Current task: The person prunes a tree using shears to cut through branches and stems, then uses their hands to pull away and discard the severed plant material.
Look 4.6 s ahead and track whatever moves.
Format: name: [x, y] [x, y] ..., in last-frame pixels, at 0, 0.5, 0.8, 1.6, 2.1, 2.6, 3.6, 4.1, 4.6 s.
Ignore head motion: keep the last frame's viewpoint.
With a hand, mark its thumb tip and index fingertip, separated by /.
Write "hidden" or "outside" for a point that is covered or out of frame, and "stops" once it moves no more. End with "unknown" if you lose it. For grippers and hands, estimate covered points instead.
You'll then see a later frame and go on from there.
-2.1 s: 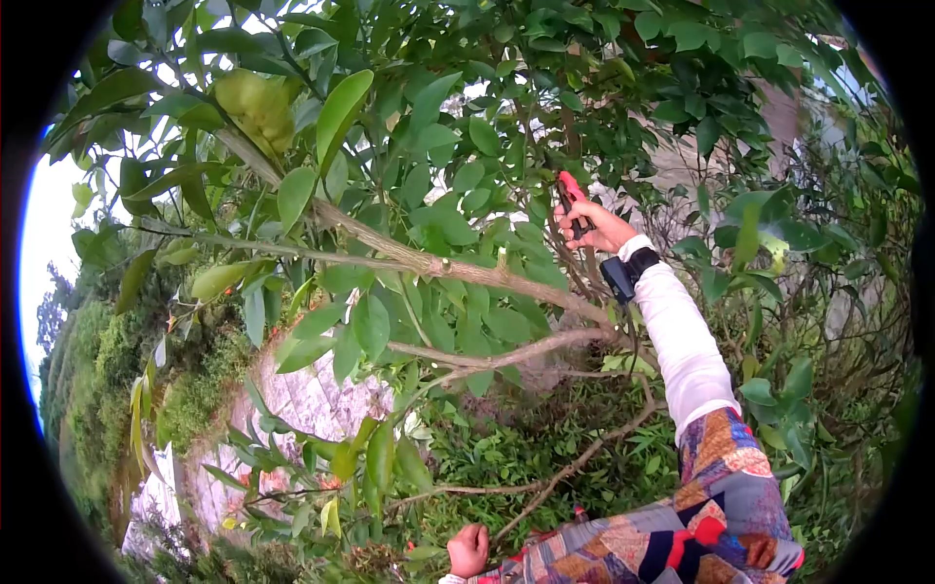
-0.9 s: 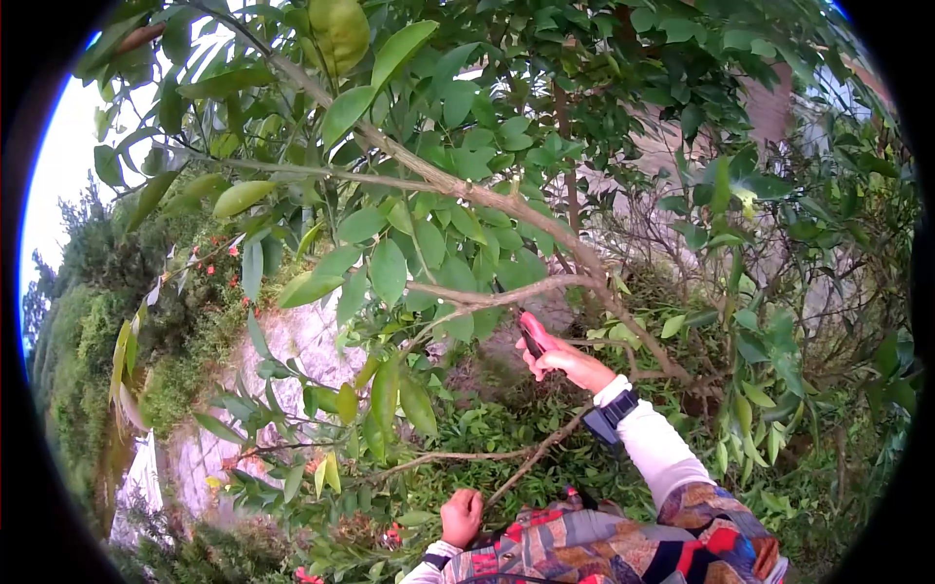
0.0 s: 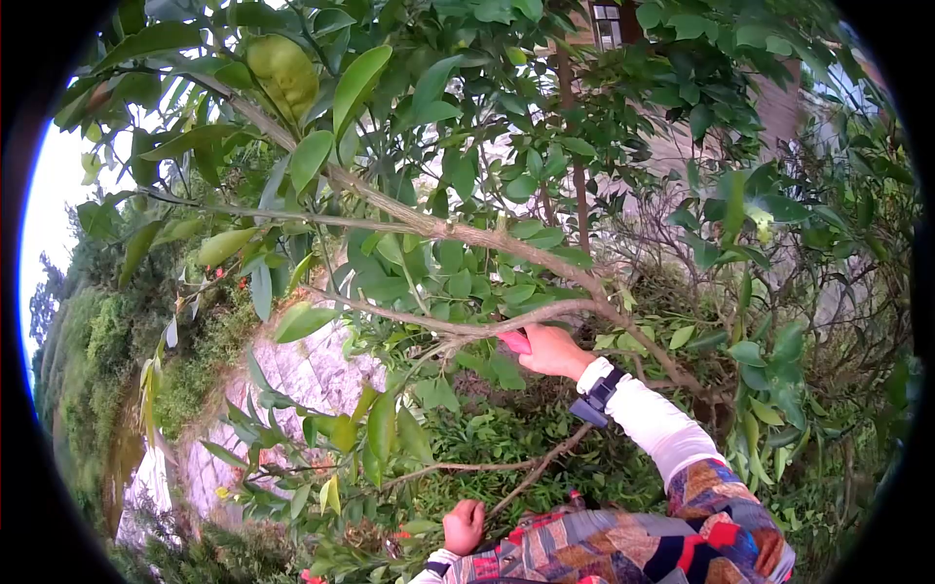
red and black pruning shears: [513, 340] [531, 332] [522, 335] [528, 270] [520, 231] [524, 220] [532, 215] [527, 220] [528, 243]
leafy branch with broad green leaves: [467, 299] [481, 306] [474, 309] [466, 271] [466, 271] [466, 271] [466, 271] [466, 271] [487, 293]
right hand: [522, 352]/[529, 322] [544, 345]/[552, 321] [534, 348]/[545, 321] [513, 282]/[527, 256] [513, 249]/[511, 248] [520, 236]/[513, 239] [533, 226]/[518, 232] [529, 223]/[512, 234] [525, 242]/[515, 249]

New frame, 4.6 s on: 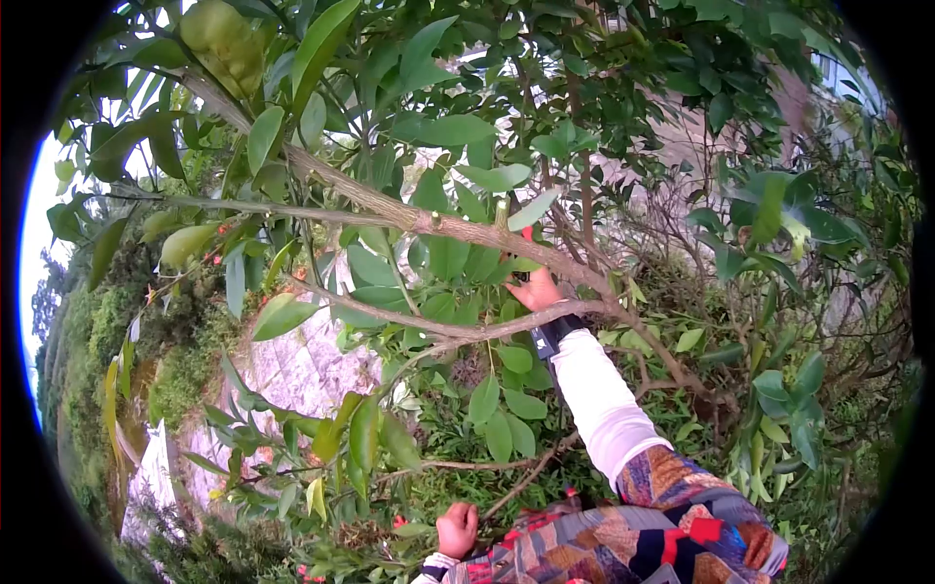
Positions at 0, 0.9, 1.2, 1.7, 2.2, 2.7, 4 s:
red and black pruning shears: [527, 238] [507, 348] [506, 398] [511, 523] outside outside outside
left hand: [472, 505]/[471, 508] [471, 500]/[468, 505] [474, 498]/[470, 499] [482, 504]/[478, 506] [498, 521]/[490, 519] [555, 558]/[538, 544] [693, 543]/[675, 531]
right hand: [523, 238]/[513, 245] [502, 363]/[509, 365] [508, 423]/[516, 415] [505, 550]/[521, 525] outside outside outside

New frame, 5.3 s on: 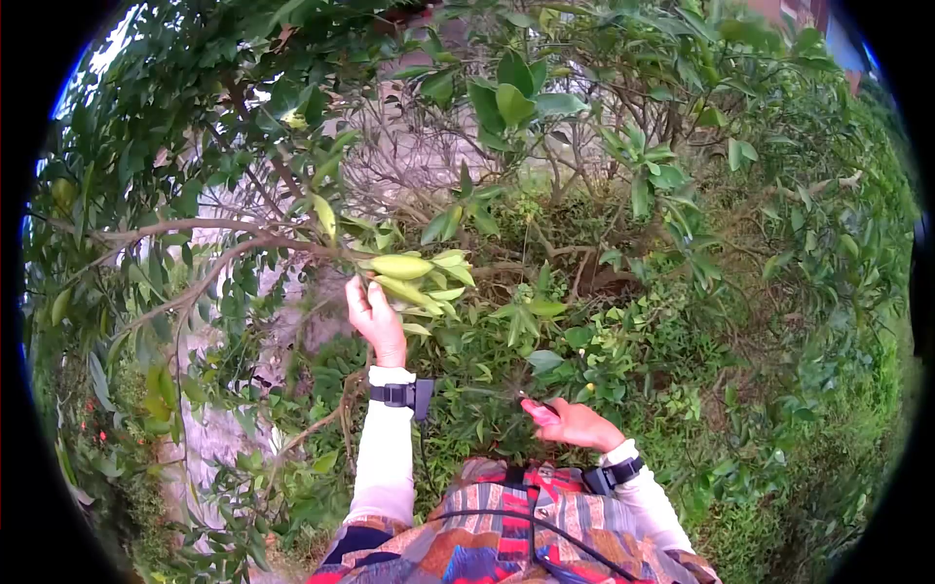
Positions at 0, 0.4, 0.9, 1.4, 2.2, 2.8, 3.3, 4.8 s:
red and black pruning shears: [536, 410] [569, 408] [638, 348] [660, 319] [658, 279] [627, 288] [660, 292] [685, 261]
shoot with pale yellow-green leaves: [413, 279] [407, 329] hidden hidden hidden hidden hidden hidden
left hand: [386, 280]/[381, 267] [370, 339]/[355, 331] [402, 378]/[397, 374] [554, 369]/[558, 356] [544, 363]/[550, 344] [621, 303]/[621, 254] [603, 285]/[597, 245] [563, 361]/[566, 359]
right hand: [540, 429]/[556, 409] [577, 427]/[588, 409] [637, 380]/[630, 368] [652, 336]/[650, 339] [648, 279]/[641, 286] [633, 297]/[645, 297] [656, 313]/[659, 302] [688, 242]/[679, 237]

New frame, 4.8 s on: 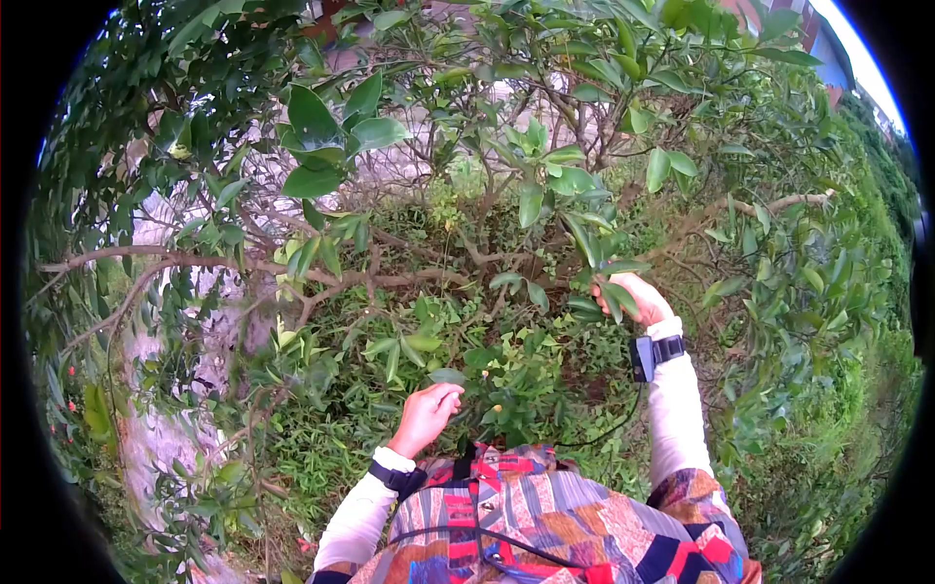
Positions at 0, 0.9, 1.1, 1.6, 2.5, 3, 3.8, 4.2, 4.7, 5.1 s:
red and black pruning shears: [602, 286] [573, 234] [569, 234] [576, 237] [562, 237] [569, 238] [545, 242] [547, 236] [540, 238] [539, 241]
left hand: [454, 391]/[460, 387] [458, 407]/[463, 400] [459, 409]/[464, 401] [461, 408]/[464, 401] [449, 411]/[453, 405] [457, 403]/[460, 398] [446, 419]/[447, 415] [294, 377]/[243, 377] [354, 394]/[349, 392] [356, 399]/[357, 398]
right hand: [606, 265]/[599, 258] [583, 225]/[567, 224] [585, 229]/[567, 227] [588, 245]/[569, 245] [580, 235]/[564, 248] [588, 240]/[574, 233] [555, 223]/[538, 234] [558, 225]/[543, 248] stops

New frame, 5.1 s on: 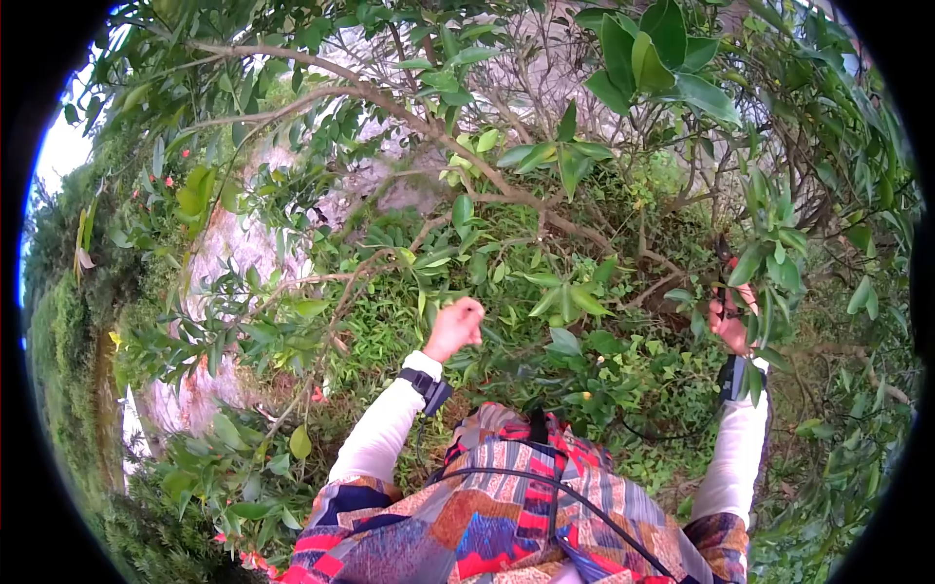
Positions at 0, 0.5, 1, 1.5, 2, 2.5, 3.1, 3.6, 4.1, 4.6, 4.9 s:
red and black pruning shears: [726, 277] [733, 285] [728, 279] [728, 340] [717, 317] [724, 310] [722, 307] stops
left hand: [477, 311]/[477, 310] [484, 332]/[485, 325] [520, 373]/[523, 370] [529, 379]/[532, 378] [538, 389]/[542, 384] [528, 379]/[532, 376] stops
right hand: [744, 273]/[721, 283] [747, 267]/[718, 279] [741, 272]/[720, 281] [738, 331]/[721, 329] [706, 333]/[716, 322] [714, 309]/[734, 302] [711, 313]/[731, 305] [717, 316]/[734, 299] [727, 321]/[737, 306] stops

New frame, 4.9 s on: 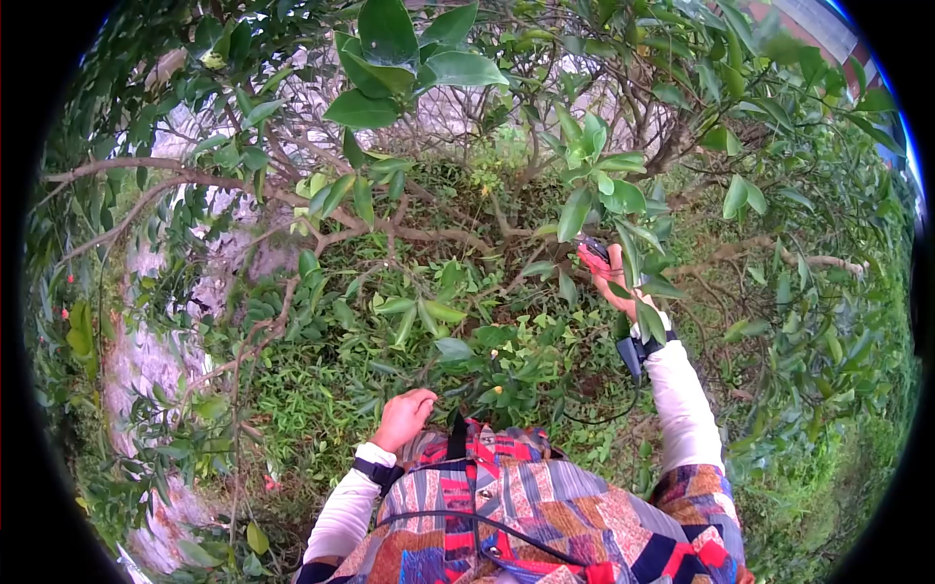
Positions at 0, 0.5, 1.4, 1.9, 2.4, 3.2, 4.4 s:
red and black pruning shears: [593, 254] [602, 272] [437, 351] [430, 349] [432, 349] [417, 353] [442, 345]
left hand: [430, 400]/[433, 395] [435, 396]/[439, 392] [458, 387]/[461, 386] [451, 386]/[457, 387] [450, 378]/[461, 365] [442, 376]/[452, 370] [438, 373]/[435, 363]
right hand: [606, 266]/[607, 252] [599, 292]/[599, 297] [456, 368]/[459, 362] [447, 378]/[456, 373] [452, 378]/[452, 364] [461, 376]/[458, 383] [477, 376]/[490, 366]

